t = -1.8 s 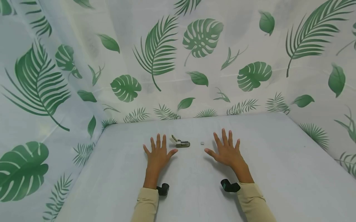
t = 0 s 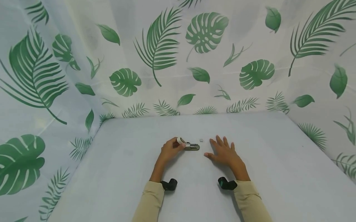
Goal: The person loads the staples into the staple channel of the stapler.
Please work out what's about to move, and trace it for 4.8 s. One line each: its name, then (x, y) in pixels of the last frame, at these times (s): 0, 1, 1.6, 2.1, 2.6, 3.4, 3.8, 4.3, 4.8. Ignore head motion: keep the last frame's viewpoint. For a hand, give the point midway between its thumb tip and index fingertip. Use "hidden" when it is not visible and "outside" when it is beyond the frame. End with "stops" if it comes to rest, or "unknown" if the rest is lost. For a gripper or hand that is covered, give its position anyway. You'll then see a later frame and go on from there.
small strip of staples: (201, 140) (201, 140) (201, 140) (201, 140) (202, 141) (194, 145) stops
right hand: (214, 147) (215, 146) (210, 140) (208, 140) (208, 139) (201, 144) stops

